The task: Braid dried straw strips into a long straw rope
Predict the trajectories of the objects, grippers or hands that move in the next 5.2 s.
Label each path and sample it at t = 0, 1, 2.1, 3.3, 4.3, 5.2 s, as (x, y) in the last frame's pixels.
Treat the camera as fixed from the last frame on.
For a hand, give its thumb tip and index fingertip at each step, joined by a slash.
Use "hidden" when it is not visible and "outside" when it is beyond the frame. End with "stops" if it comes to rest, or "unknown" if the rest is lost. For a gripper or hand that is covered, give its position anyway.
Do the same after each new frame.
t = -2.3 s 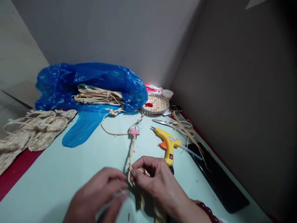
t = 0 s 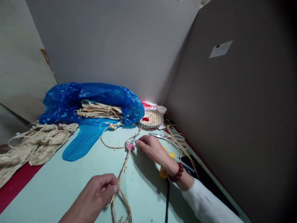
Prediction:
braided straw rope: (126, 161) (124, 155) hidden (130, 146) (130, 145) (128, 152)
pink binder clip: (130, 146) (133, 142) (136, 139) (135, 139) (135, 138) (129, 146)
left hand: (122, 187)/(114, 197) (111, 167)/(102, 175) unknown
right hand: (137, 141)/(139, 148) (134, 137)/(135, 144) (137, 133)/(144, 134) (138, 132)/(146, 135) (139, 131)/(148, 136) (137, 140)/(138, 143)

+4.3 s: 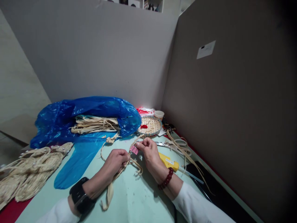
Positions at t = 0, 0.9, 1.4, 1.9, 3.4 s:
braided straw rope: (129, 159) (126, 169) (130, 170) (130, 168) (135, 168)
pink binder clip: (134, 149) (128, 159) stops
left hand: (133, 153)/(132, 158) (131, 170)/(123, 176) (134, 171)/(129, 179) unknown
right hand: (136, 143)/(147, 146) (134, 154)/(136, 157) (133, 173)/(132, 180) (133, 172)/(133, 176) (138, 172)/(136, 178)

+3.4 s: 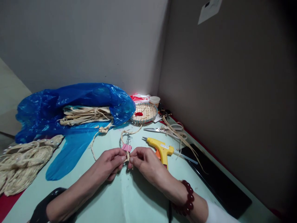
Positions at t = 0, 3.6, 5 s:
dried straw strip: hidden (206, 112) (130, 174)
right hand: (132, 160)/(129, 165) (199, 101)/(196, 95) (135, 173)/(138, 181)

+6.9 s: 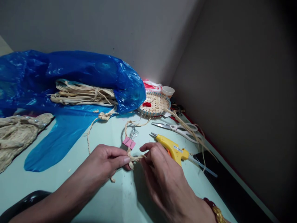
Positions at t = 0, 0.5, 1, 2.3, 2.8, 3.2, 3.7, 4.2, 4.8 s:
dried straw strip: (138, 157) (137, 161) (136, 170) (140, 169) (140, 165) (138, 166) (138, 163) (133, 166) hidden
left hand: (134, 158)/(132, 170) (134, 159)/(132, 166) (135, 157)/(134, 167) (134, 157)/(132, 166) (134, 156)/(132, 168) (133, 158)/(132, 168) (133, 157)/(133, 167) (135, 159)/(133, 167) (136, 159)/(135, 161)
right hand: (148, 164)/(145, 169) (155, 166)/(150, 171) unknown

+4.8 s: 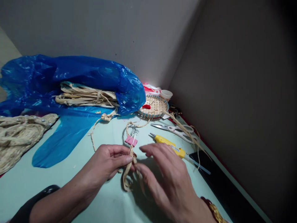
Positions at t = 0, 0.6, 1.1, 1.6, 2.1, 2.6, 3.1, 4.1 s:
left hand: (136, 156)/(135, 158) (135, 157)/(137, 159) (133, 157)/(132, 165) (131, 156)/(128, 165) (130, 163)/(125, 176) (120, 178)/(132, 165) (131, 194)/(137, 182) (135, 163)/(126, 171)
right hand: (137, 169)/(135, 157) (139, 162)/(135, 161) (139, 161)/(135, 168) (132, 159)/(133, 169) (136, 162)/(137, 174) (134, 161)/(128, 171) (134, 163)/(132, 169) (145, 169)/(143, 180)

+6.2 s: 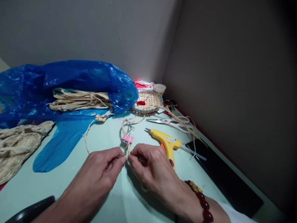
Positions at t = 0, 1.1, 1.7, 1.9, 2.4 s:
left hand: (127, 157)/(121, 173) (128, 188)/(141, 183) (137, 163)/(132, 160) (130, 162)/(130, 165) (111, 188)/(109, 200)
right hand: (133, 157)/(134, 167) (130, 163)/(129, 169) (133, 159)/(129, 166) (136, 158)/(131, 165) (138, 157)/(135, 164)

